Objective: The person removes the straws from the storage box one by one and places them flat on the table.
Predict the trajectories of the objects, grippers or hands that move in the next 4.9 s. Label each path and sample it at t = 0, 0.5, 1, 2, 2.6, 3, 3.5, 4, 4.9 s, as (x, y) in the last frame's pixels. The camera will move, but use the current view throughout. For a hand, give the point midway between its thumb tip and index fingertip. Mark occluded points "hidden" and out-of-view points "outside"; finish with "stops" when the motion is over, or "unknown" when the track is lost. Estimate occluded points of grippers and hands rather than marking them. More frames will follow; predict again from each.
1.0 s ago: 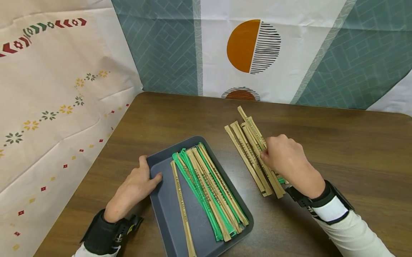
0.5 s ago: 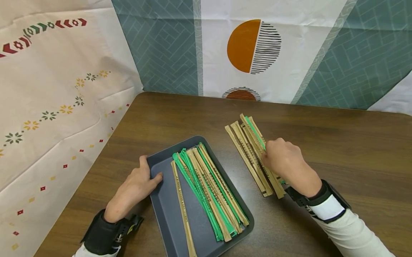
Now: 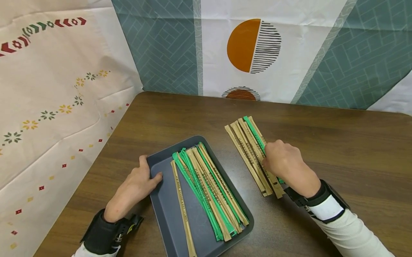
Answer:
brown paper-wrapped straw: hidden hidden hidden (214, 188) (217, 159) (242, 136) (258, 153) stops
right hand: (268, 165) (250, 166) (225, 192) (219, 210) (231, 178) (253, 156) (264, 163) (259, 160) (222, 198)

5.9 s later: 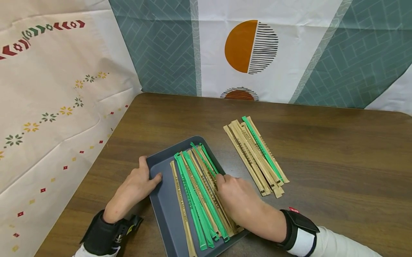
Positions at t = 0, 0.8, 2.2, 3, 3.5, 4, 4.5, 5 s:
green paper-wrapped straw: (217, 180) (257, 144) (254, 154) stops
brown paper-wrapped straw: hidden hidden hidden (215, 188) (215, 190) (225, 163) (251, 151) (252, 154)
right hand: (221, 189) (253, 153) (224, 183) (224, 201) (220, 206) (233, 181) (252, 165) (254, 166)

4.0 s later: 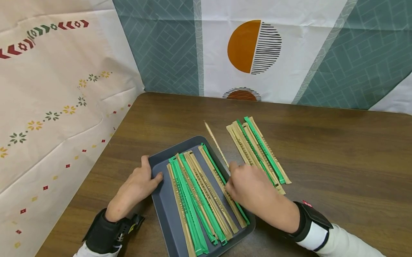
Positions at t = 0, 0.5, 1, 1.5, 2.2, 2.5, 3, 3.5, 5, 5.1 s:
brown paper-wrapped straw: (227, 163) (253, 151) (254, 155) (253, 156) (252, 158) (252, 158) (252, 158) hidden hidden hidden
brown paper-wrapped straw: (222, 186) (222, 186) (222, 186) (222, 186) (220, 186) (220, 186) (212, 186) (251, 152) hidden (256, 153)
right hand: (234, 181) (254, 166) (256, 167) (237, 170) (222, 197) (221, 190) (214, 194) (244, 162) (231, 170) (215, 189)

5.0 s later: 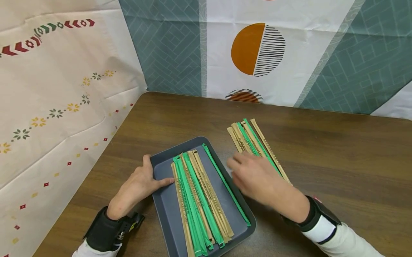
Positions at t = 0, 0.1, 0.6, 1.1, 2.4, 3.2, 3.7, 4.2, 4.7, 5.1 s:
brown paper-wrapped straw: hidden hidden (213, 192) (216, 190) (258, 144) (262, 153) (264, 157) stops
green paper-wrapped straw: (227, 185) (227, 185) (227, 185) (227, 185) (227, 185) (227, 185) (227, 185) (227, 185) (222, 189) (217, 188)
right hand: (233, 171) (217, 190) (209, 208) (213, 203) (259, 157) (264, 162) (239, 171) (221, 195) (225, 204) (224, 203)

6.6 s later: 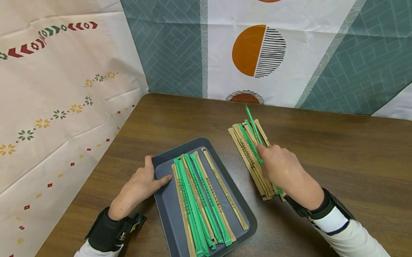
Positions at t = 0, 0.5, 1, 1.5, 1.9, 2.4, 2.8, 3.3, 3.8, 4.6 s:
green paper-wrapped straw: (261, 142) (262, 145) (263, 152) (264, 153) (266, 157) stops
brown paper-wrapped straw: (225, 188) (225, 188) (225, 188) (225, 188) (225, 188) (224, 188) (221, 189) (226, 167) (252, 144) (270, 144)
right hand: (262, 161) (262, 163) (260, 166) (262, 166) (231, 181) (227, 202) (226, 198) (226, 177) (252, 152) (272, 155)

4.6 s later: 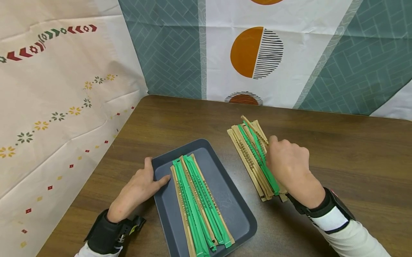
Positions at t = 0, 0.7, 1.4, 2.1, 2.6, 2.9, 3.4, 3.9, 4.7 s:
brown paper-wrapped straw: (268, 144) (270, 150) (273, 157) (273, 157) hidden hidden hidden hidden hidden
brown paper-wrapped straw: (214, 198) (214, 198) (212, 198) (215, 184) (221, 150) (244, 144) (254, 146) (253, 147) (259, 159)
right hand: (271, 156) (249, 162) (209, 202) (217, 189) (231, 162) (246, 151) (252, 149) (253, 150) (264, 153)

